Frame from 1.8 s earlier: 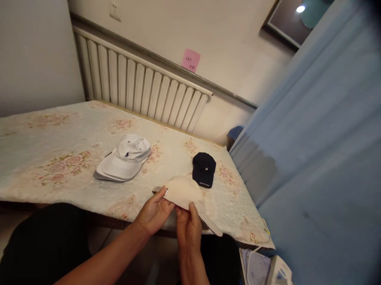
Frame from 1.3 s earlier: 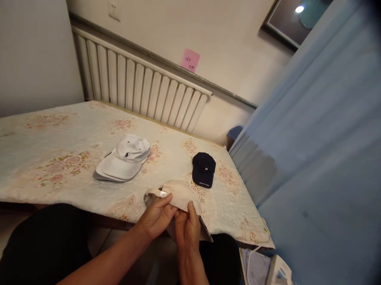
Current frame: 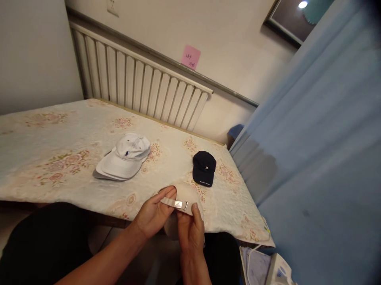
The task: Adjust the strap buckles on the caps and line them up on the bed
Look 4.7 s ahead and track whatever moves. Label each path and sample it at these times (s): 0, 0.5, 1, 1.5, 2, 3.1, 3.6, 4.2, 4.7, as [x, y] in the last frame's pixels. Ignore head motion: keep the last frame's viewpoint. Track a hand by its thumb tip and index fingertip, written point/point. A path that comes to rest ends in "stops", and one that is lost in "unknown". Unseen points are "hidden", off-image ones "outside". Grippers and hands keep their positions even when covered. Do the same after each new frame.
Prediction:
beige baseball cap: [185, 198] [185, 198] [185, 197] [186, 195] [187, 195] [178, 197] [176, 199] [179, 196] [180, 199]
left hand: [168, 192]/[171, 185] [165, 189]/[173, 185] [160, 187]/[172, 186] [158, 186]/[167, 185] [162, 189]/[169, 187] [173, 196]/[178, 191] [180, 200]/[185, 189] [165, 189]/[170, 180] [175, 194]/[180, 186]
right hand: [196, 201]/[196, 190] [197, 201]/[196, 189] [203, 202]/[203, 189] [205, 203]/[206, 190] [210, 201]/[206, 191] [178, 212]/[187, 192] [187, 205]/[187, 196] [200, 206]/[195, 197] [192, 204]/[188, 195]

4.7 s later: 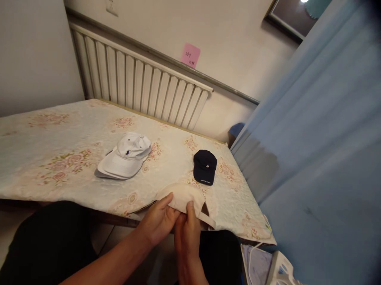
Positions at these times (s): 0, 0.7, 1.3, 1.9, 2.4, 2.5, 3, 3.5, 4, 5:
beige baseball cap: [180, 197] [181, 191] [181, 193] [187, 196] [185, 197] [185, 197] [185, 199] [182, 204] [181, 206] [171, 182]
left hand: [176, 192]/[181, 185] [166, 186]/[170, 177] [170, 190]/[170, 176] [177, 199]/[180, 183] [149, 184]/[172, 181] [149, 182]/[172, 181] [151, 181]/[170, 180] [167, 192]/[176, 192] [165, 191]/[178, 196] [168, 187]/[172, 179]
right hand: [192, 201]/[189, 193] [205, 203]/[207, 190] [198, 201]/[198, 193] [194, 204]/[196, 197] [205, 203]/[204, 191] [205, 204]/[204, 192] [207, 204]/[201, 197] [207, 205]/[192, 198] [204, 204]/[186, 199] [186, 204]/[185, 192]

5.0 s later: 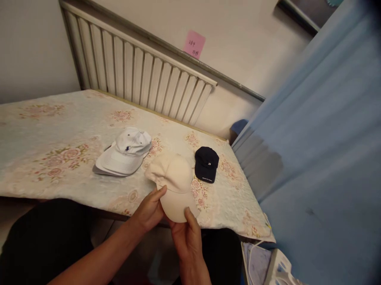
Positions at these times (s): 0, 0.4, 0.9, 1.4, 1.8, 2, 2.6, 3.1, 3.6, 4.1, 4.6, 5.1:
beige baseball cap: [173, 181] [174, 183] [177, 185] [180, 187] [181, 187] [179, 188] [173, 188] [174, 191] [180, 192] [184, 194] [186, 194] [188, 196]
left hand: [170, 187]/[174, 178] [162, 180]/[167, 171] [156, 177]/[162, 169] [153, 175]/[158, 166] [153, 177]/[158, 167] [154, 177]/[159, 167] [168, 187]/[170, 175] [176, 195]/[184, 187] [163, 187]/[167, 177] [171, 192]/[176, 181] [166, 187]/[170, 176] [172, 192]/[175, 183]
right hand: [189, 206]/[187, 192] [190, 208]/[194, 194] [195, 212]/[197, 196] [201, 217]/[202, 198] [202, 217]/[203, 198] [200, 217]/[201, 199] [201, 211]/[201, 197] [185, 204]/[186, 192] [192, 203]/[189, 192] [190, 202]/[190, 188] [196, 203]/[197, 188] [195, 202]/[195, 187]

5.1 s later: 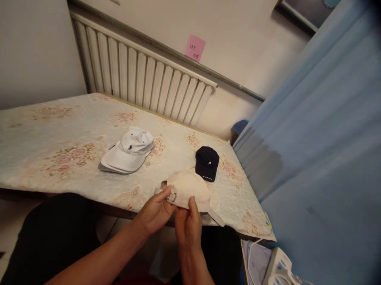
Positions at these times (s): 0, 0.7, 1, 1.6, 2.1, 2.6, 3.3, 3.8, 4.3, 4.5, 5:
beige baseball cap: [188, 191] [188, 182] [184, 171] [183, 176] [189, 176] [193, 178] [185, 162] [182, 171] [182, 174] [183, 174] [186, 176]
left hand: [173, 187]/[175, 179] [162, 177]/[169, 171] [157, 166]/[159, 162] [162, 175]/[164, 171] [161, 174]/[170, 168] [167, 180]/[174, 173] [164, 163]/[167, 152] [161, 167]/[168, 160] [163, 170]/[172, 164] [161, 169]/[170, 161] [166, 173]/[176, 166]
right hand: [194, 196]/[195, 183] [201, 190]/[202, 178] [198, 173]/[195, 165] [189, 179]/[191, 168] [201, 182]/[197, 175] [204, 187]/[201, 177] [200, 170]/[197, 165] [201, 180]/[197, 176] [194, 186]/[190, 184] [199, 184]/[193, 183] [192, 186]/[188, 181]

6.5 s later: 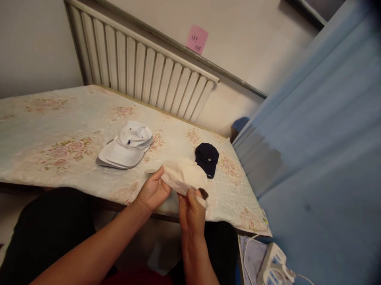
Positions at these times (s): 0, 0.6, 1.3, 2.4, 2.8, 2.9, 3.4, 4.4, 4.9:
beige baseball cap: [183, 177] [175, 175] [174, 176] [177, 179] [177, 179] [178, 178] [179, 179] [177, 179] [179, 182]
left hand: [164, 167]/[172, 161] [161, 168]/[168, 160] [160, 169]/[167, 161] [168, 176]/[170, 165] [165, 174]/[166, 162] [163, 173]/[164, 160] [171, 180]/[171, 164] [171, 186]/[174, 168] [139, 168]/[158, 165]
right hand: [190, 187]/[190, 181] [196, 187]/[198, 174] [195, 186]/[197, 175] [192, 187]/[199, 177] [195, 185]/[196, 176] [196, 185]/[197, 176] [191, 187]/[194, 176] [188, 188]/[191, 177] [197, 193]/[199, 179]

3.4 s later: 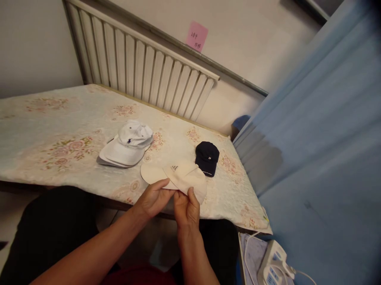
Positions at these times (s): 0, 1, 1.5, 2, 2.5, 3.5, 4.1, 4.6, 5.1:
beige baseball cap: [179, 177] [177, 177] [179, 180] [181, 186] [178, 191] [174, 188] [175, 187] [179, 176] [185, 142]
left hand: [171, 178]/[172, 163] [171, 184]/[174, 166] [139, 166]/[159, 163] [156, 181]/[164, 180] [157, 182]/[167, 184] [157, 170]/[175, 179] [162, 170]/[172, 172] [161, 166]/[160, 173] [155, 177]/[157, 178]
right hand: [192, 185]/[194, 174] [188, 186]/[191, 175] [197, 191]/[200, 177] [213, 186]/[210, 179] [208, 188]/[205, 182] [184, 211]/[184, 199] [192, 204]/[189, 193] [193, 191]/[192, 182] [192, 155]/[194, 151]

